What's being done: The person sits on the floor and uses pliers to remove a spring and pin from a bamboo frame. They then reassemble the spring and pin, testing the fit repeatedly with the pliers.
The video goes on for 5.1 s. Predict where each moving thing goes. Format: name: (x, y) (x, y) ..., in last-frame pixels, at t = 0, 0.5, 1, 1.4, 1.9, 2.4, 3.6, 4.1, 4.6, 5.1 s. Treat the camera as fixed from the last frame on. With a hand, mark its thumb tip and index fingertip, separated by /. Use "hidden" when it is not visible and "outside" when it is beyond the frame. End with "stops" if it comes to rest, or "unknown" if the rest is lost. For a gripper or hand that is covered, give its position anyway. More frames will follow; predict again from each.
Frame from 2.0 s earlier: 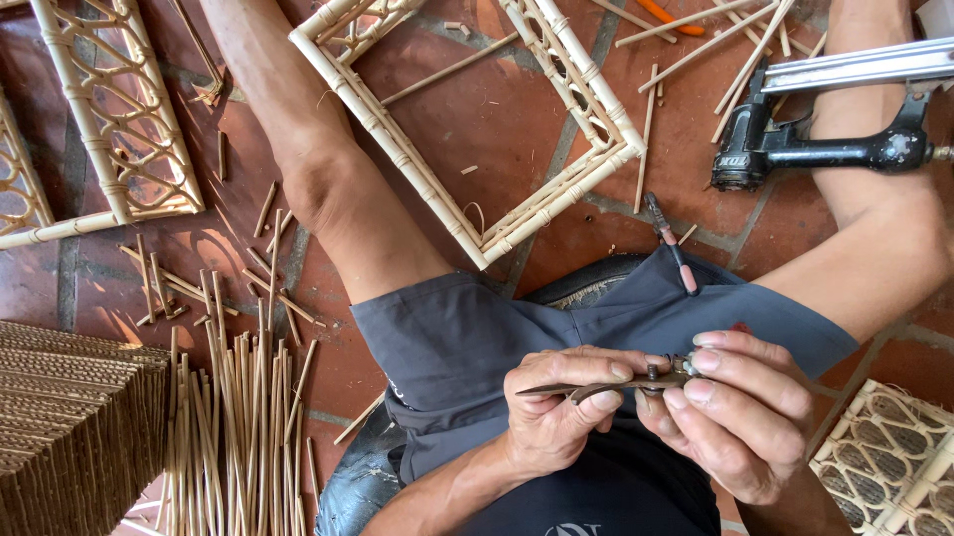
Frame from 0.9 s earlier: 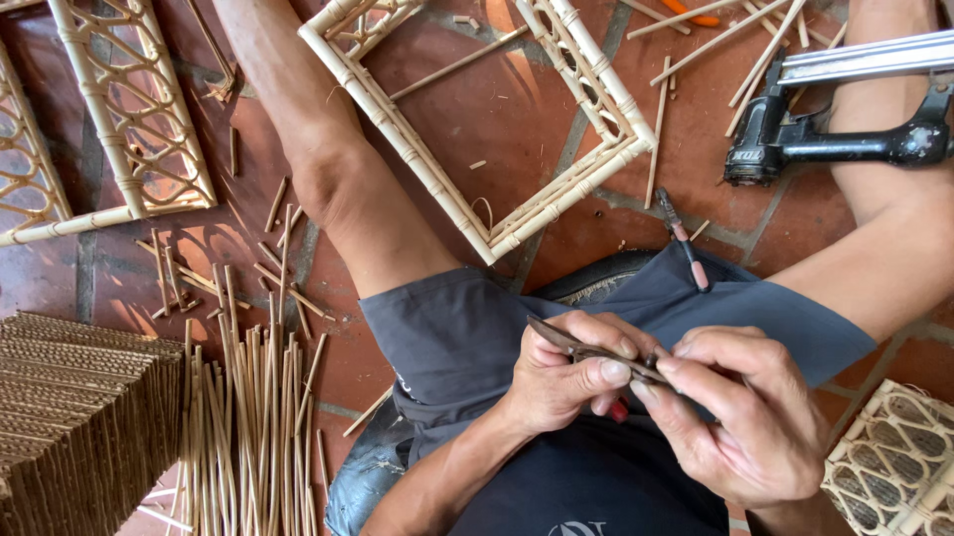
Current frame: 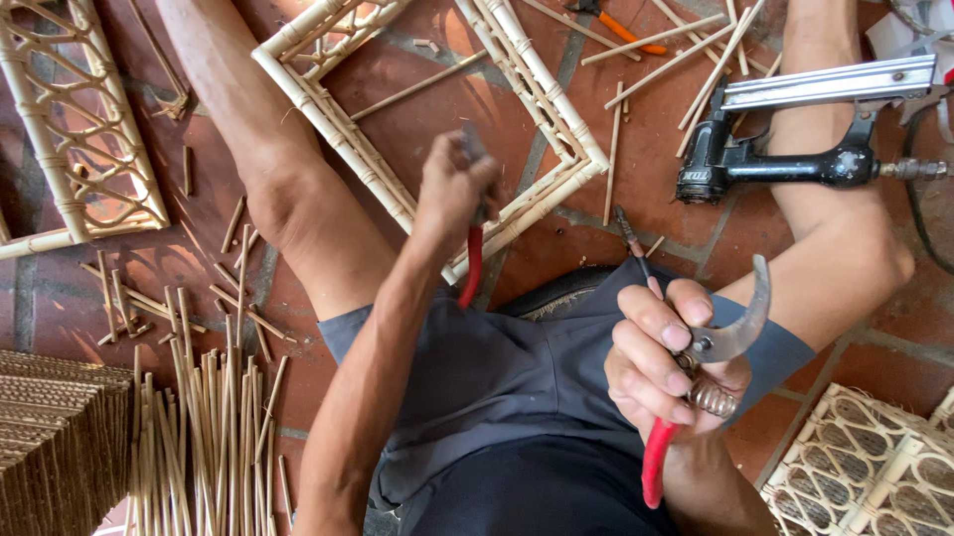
red-handled shear half with hooked jaw and spring: (687, 372) (688, 364) (660, 348) (616, 363) (559, 330) (550, 330) (556, 336) (554, 338) (548, 342) (556, 373)
red-handled shear half with cutting blade: (477, 217) (471, 179) (470, 167) stops
left hand: (500, 152)/(487, 133) (470, 111)/(444, 83) (589, 330)/(565, 285) (607, 355)/(612, 330) (571, 345)/(572, 313) (562, 345)/(550, 308) (562, 351)/(553, 318) (562, 354)/(554, 314) (561, 354)/(546, 287) (550, 395)/(571, 347)
right hand: (716, 356)/(704, 334) (700, 323)/(697, 324) (683, 334)/(660, 301) (642, 342)/(642, 323) (563, 330)/(589, 307) (558, 317)/(579, 307) (572, 321)/(590, 312) (581, 336)/(602, 321) (602, 339)/(602, 331) (611, 415)/(586, 379)

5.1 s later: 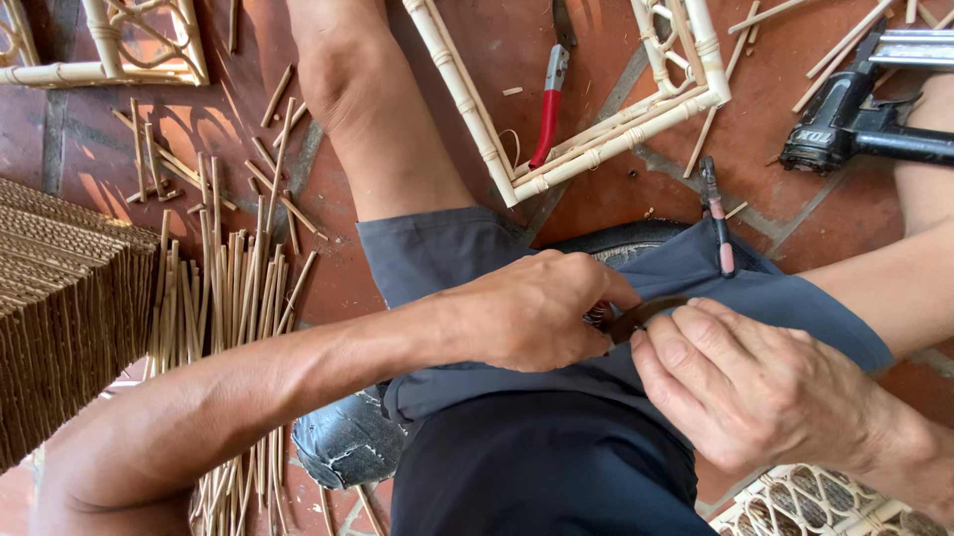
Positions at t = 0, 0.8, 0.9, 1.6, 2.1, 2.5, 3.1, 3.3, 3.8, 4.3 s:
red-handled shear half with hooked jaw and spring: (611, 323) (556, 402) (556, 398) (638, 318) (656, 306) (659, 311) (652, 328) (629, 337) (642, 322) (665, 279)
left hand: (600, 345)/(632, 299) (578, 412)/(592, 413) (572, 402)/(583, 406) (630, 346)/(662, 292) (655, 331)/(682, 273) (657, 342)/(679, 279) (641, 329)/(656, 303) (616, 303)/(642, 287) (612, 278)/(643, 270) (643, 291)/(680, 247)
right hand: (667, 379)/(649, 335) (644, 463)/(625, 404) (645, 460)/(627, 409) (674, 314)/(707, 303) (668, 302)/(703, 292) (681, 298)/(714, 284) (706, 320)/(733, 294) (699, 328)/(722, 302) (723, 365)/(749, 323) (694, 283)/(747, 270)

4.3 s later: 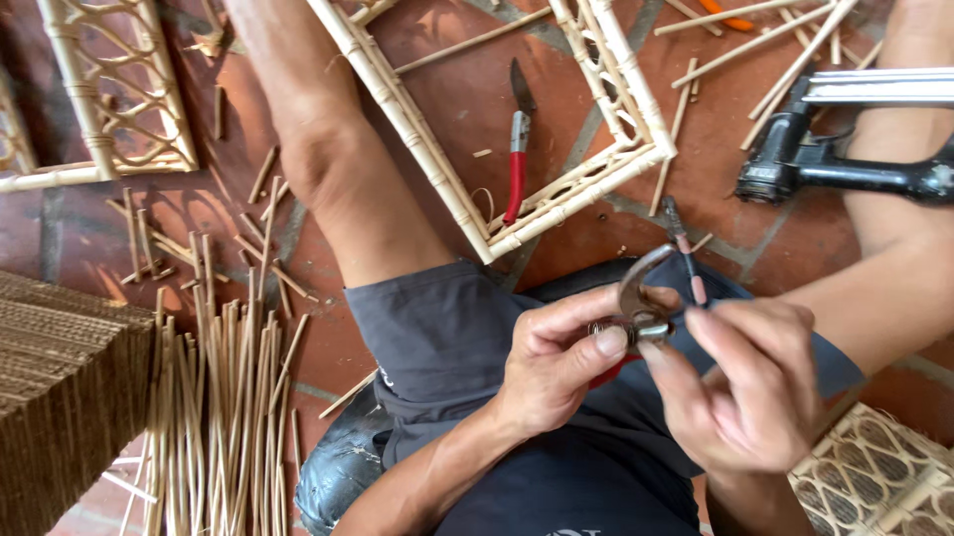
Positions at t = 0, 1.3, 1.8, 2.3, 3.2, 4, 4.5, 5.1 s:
red-handled shear half with hooked jaw and spring: (634, 329) (530, 248) (536, 246) (529, 238) (640, 322) (665, 341) (665, 372) (641, 382)
small metal pivot bolt: hidden hidden (492, 84) (577, 175) (676, 316) (694, 335) (699, 377) hidden
small dark metal ring nut: hidden hidden (492, 70) (495, 95) stops
left hand: (614, 342)/(644, 297) (527, 252)/(514, 205) (530, 252)/(519, 203) (537, 247)/(535, 207) (653, 343)/(661, 275) (677, 369)/(670, 285) (672, 404)/(688, 348) (621, 380)/(657, 343)
right hand: (660, 331)/(703, 319) (442, 41)/(441, 36) (450, 47)/(442, 33) (571, 176)/(586, 156) (676, 312)/(710, 308) (680, 326)/(724, 329) (663, 379)/(712, 355) (717, 387)/(694, 362)

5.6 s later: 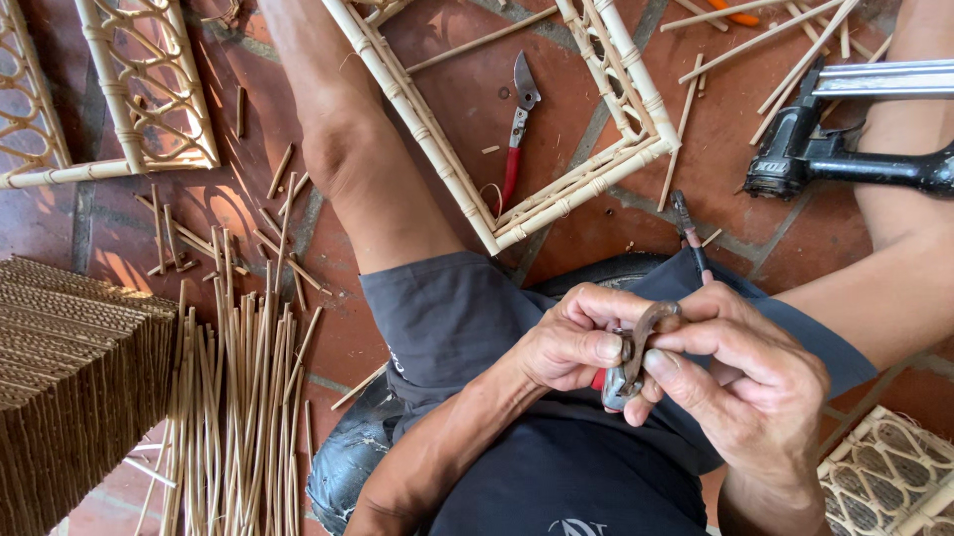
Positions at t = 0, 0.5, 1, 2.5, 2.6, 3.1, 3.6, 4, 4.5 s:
red-handled shear half with hooked jaw and spring: (622, 375) (722, 353) (730, 348) (707, 345) (703, 344) (667, 344) (641, 346) (626, 324) (625, 320)
small metal pivot bolt: hidden (745, 319) (771, 323) hidden hidden hidden hidden (739, 342) (732, 345)
left hand: (607, 343)/(663, 327) (691, 387)/(720, 277) (722, 394)/(733, 329) (701, 380)/(719, 321) (698, 376)/(719, 322) (636, 321)/(692, 324) (624, 296)/(666, 316) (601, 281)/(650, 290) (602, 287)/(650, 284)
right hand: (652, 351)/(655, 347) (781, 319)/(766, 322) (794, 346)/(800, 331) (764, 351)/(768, 326) (780, 354)/(790, 324) (745, 379)/(728, 319) (697, 322)/(724, 305) (747, 332)/(784, 314) (727, 346)/(781, 326)

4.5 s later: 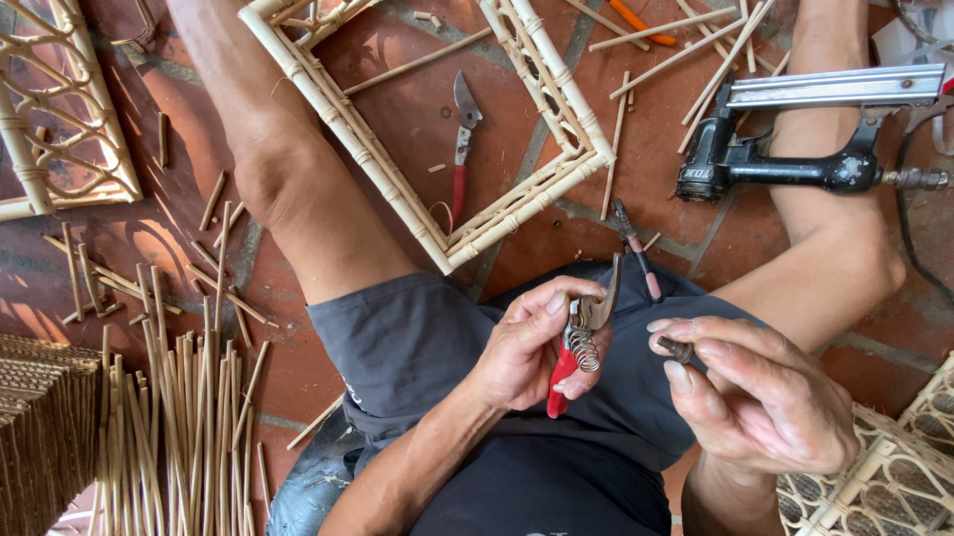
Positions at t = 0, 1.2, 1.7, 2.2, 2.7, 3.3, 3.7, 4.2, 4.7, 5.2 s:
red-handled shear half with hooked jaw and spring: (578, 331) (593, 349) (589, 352) (597, 365) (583, 365) (571, 341) (577, 351) (467, 287) (422, 290) (427, 288)
small metal pivot bolt: (675, 348) (657, 355) (620, 348) (628, 356) hidden hidden hidden (514, 287) (483, 251) (451, 260)
left hand: (554, 300)/(598, 294) (570, 320)/(618, 318) (573, 312)/(614, 325) (585, 321)/(618, 347) (579, 325)/(600, 350) (555, 307)/(585, 319) (565, 314)/(602, 327) (499, 305)/(478, 269) (430, 282)/(432, 245) (450, 275)/(440, 252)
right hand: (672, 350)/(716, 328) (666, 357)/(695, 333) (617, 344)/(647, 327) (624, 358)/(653, 335) (608, 347)/(630, 334) (583, 339)/(606, 316) (594, 350)/(617, 323) (530, 278)/(521, 272) (501, 241)/(490, 239) (462, 260)/(451, 253)

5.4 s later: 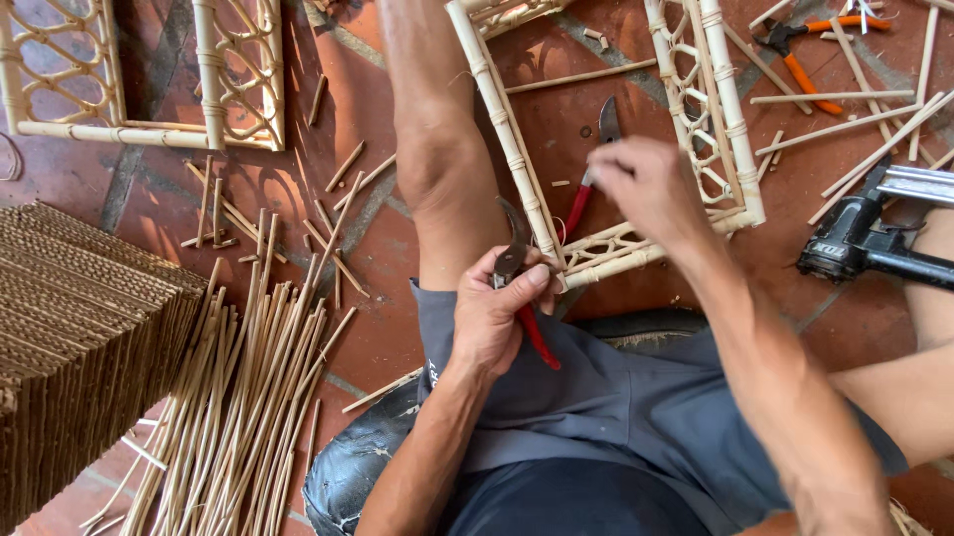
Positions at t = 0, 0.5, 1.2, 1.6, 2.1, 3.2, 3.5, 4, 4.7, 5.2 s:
red-handled shear half with hooked jaw and spring: (516, 286) (522, 284) (539, 309) (560, 317) (543, 310) (644, 326) (627, 323) (628, 331) (636, 338) (632, 345)
small metal pivot bolt: hidden hidden hidden hidden hidden (694, 319) (674, 313) (672, 322) (677, 343) (683, 349)
small dark metal ring nut: (584, 131) hidden hidden hidden hidden (775, 329) (745, 321) (724, 338) (693, 345) (696, 352)
left hand: (543, 271)/(537, 259) (546, 264)/(544, 261) (562, 284)/(562, 279) (586, 295)/(585, 289) (566, 286)/(568, 280) (678, 309)/(685, 303) (659, 306)/(666, 298) (657, 317)/(660, 310) (661, 323)/(672, 323) (663, 344)/(674, 330)
right hand: (577, 159)/(573, 148) (577, 91)/(577, 119) (576, 116)/(570, 115) (569, 120)/(562, 122) (623, 170)/(621, 153) (766, 336)/(809, 327) (737, 324)/(784, 311) (711, 336)/(763, 336) (676, 358)/(720, 333) (683, 362)/(717, 339)

